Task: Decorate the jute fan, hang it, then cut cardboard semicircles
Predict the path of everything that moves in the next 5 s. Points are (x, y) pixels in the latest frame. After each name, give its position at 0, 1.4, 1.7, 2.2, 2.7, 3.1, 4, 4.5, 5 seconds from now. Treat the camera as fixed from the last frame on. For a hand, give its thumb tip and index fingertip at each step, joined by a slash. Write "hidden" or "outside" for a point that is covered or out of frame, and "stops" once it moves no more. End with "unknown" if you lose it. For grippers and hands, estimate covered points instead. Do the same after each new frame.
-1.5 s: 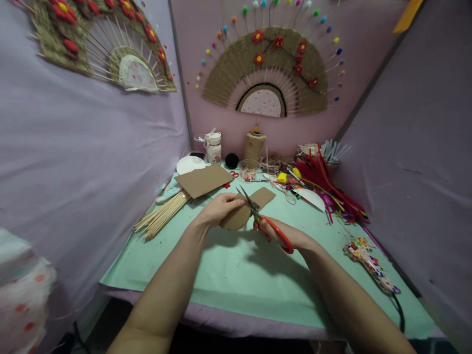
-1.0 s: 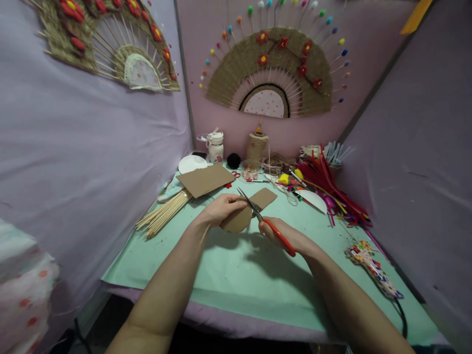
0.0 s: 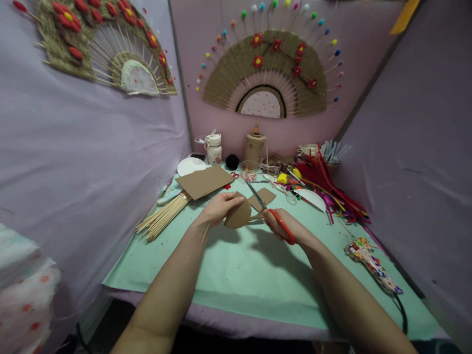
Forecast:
red and yellow handled scissors: (266, 208) (282, 197) (283, 194) (278, 199) (270, 201) (261, 204) (261, 205) (272, 200) (278, 199)
cardboard semicircle: (238, 213) (259, 210) (251, 200) (247, 194) (239, 196) (235, 195) (238, 198) (237, 195) (244, 197)
left hand: (247, 198)/(245, 202) (253, 197)/(255, 197) (238, 191)/(240, 189) (232, 192)/(236, 189) (248, 195)/(247, 190) (245, 195)/(241, 190) (248, 198)/(247, 193) (240, 193)/(244, 190) (245, 194)/(252, 192)
right hand: (260, 211)/(270, 226) (264, 200)/(272, 202) (268, 196)/(271, 202) (259, 204)/(266, 203) (256, 206)/(263, 206) (254, 210)/(264, 205) (256, 209)/(266, 209) (259, 202)/(267, 213) (258, 204)/(266, 207)

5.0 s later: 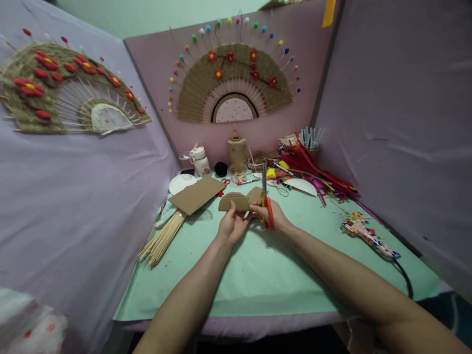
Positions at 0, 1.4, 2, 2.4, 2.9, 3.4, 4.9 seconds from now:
red and yellow handled scissors: (265, 197) (273, 191) (272, 191) (270, 193) (271, 194) (268, 194) (345, 218)
cardboard semicircle: (234, 203) (243, 196) (239, 195) (239, 196) (241, 196) (239, 197) (222, 197)
curved cardboard offcut strip: (247, 221) (247, 221) (247, 221) (247, 221) (247, 221) (247, 221) (329, 275)
left hand: (234, 199)/(241, 195) (218, 196)/(231, 193) (229, 200)/(228, 196) (229, 200)/(229, 196) (233, 201)/(232, 195) (232, 201)/(230, 196) (210, 200)/(214, 198)
right hand: (247, 206)/(257, 206) (254, 198)/(264, 201) (254, 196)/(264, 198) (254, 196)/(262, 200) (254, 198)/(262, 199) (251, 199)/(261, 201) (333, 217)/(348, 209)

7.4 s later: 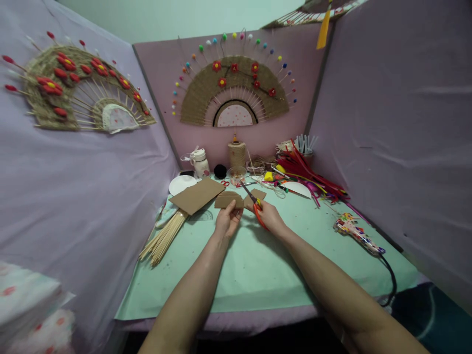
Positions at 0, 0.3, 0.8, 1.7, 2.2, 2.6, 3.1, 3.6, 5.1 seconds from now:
cardboard semicircle: (229, 201) (232, 201) (237, 204) (230, 206) (231, 207) (231, 208) (231, 208) (230, 207) (233, 211)
left hand: (236, 200)/(233, 197) (240, 201)/(236, 196) (242, 199)/(242, 198) (233, 197)/(228, 195) (235, 200)/(231, 198) (234, 201)/(230, 198) (234, 199)/(229, 197) (233, 198)/(230, 196) (237, 202)/(233, 199)
right hand: (247, 204)/(255, 210) (250, 198)/(257, 208) (246, 204)/(255, 206) (243, 217)/(253, 210) (243, 215)/(253, 213) (243, 214)/(255, 215) (247, 206)/(255, 213) (245, 217)/(252, 208) (244, 218)/(254, 211)

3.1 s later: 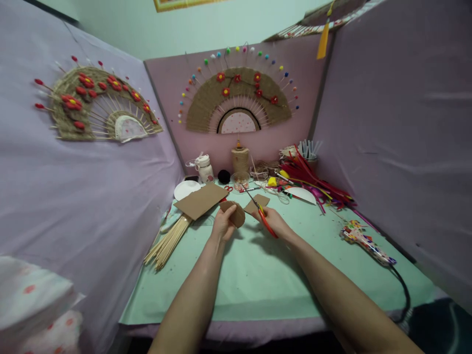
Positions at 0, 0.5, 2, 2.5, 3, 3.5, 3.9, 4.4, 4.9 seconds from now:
right hand: (251, 212)/(258, 219) (248, 223)/(255, 214) stops

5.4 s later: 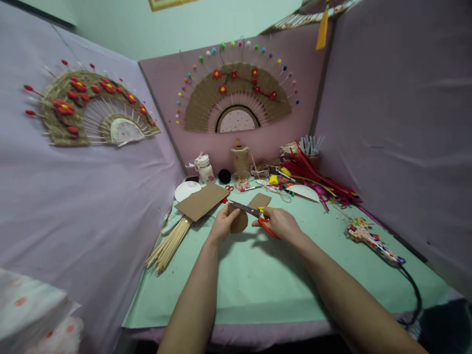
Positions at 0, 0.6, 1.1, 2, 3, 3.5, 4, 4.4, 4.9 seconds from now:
red and yellow handled scissors: (257, 213) (256, 213) (258, 214) (263, 209) (283, 199) (286, 197) (285, 196) (280, 197) (262, 204)
cardboard semicircle: (238, 219) (239, 222) (240, 221) (238, 221) (238, 234) stops
small cardboard rectangle: (259, 202) (259, 202) (259, 202) (259, 202) (259, 202) (266, 202) (252, 205) (249, 200) (224, 199)
left hand: (240, 209)/(240, 208) (240, 209)/(240, 208) (241, 209)/(242, 209) (240, 208)/(240, 207) (243, 209)/(240, 204) (256, 184)/(255, 186) (244, 207)/(241, 204) (232, 200)/(235, 200) (229, 201)/(226, 199)
right hand: (253, 219)/(263, 221) (253, 225)/(259, 216) (253, 222)/(263, 220) (255, 216)/(263, 219) (273, 194)/(281, 204) (276, 191)/(283, 202) (274, 191)/(280, 200) (262, 202)/(268, 201) (256, 205)/(254, 214)

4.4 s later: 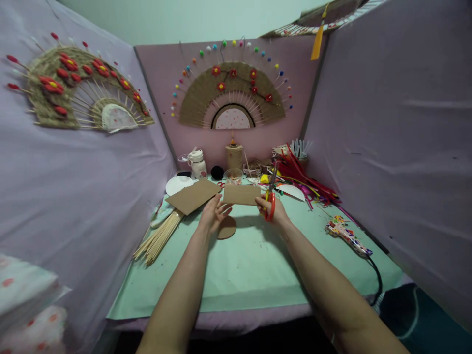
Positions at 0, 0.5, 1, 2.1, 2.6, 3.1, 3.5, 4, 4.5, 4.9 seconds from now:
red and yellow handled scissors: (270, 194) (253, 200) (241, 216) (241, 216) (238, 218) stops
small cardboard rectangle: (242, 195) (219, 192) (217, 193) (217, 192) (213, 195) (218, 195) stops
left hand: (225, 195)/(227, 196) (221, 196)/(219, 194) (221, 195)/(217, 195) (220, 194)/(218, 195) (222, 196)/(219, 198) (230, 198)/(225, 197) (228, 198)/(224, 198) (222, 196)/(217, 194) (227, 198)/(222, 196) (226, 198)/(221, 195)
right hand: (254, 198)/(259, 198) (247, 200)/(245, 209) (234, 217)/(238, 230) (236, 214)/(235, 227) (230, 218)/(237, 231) stops

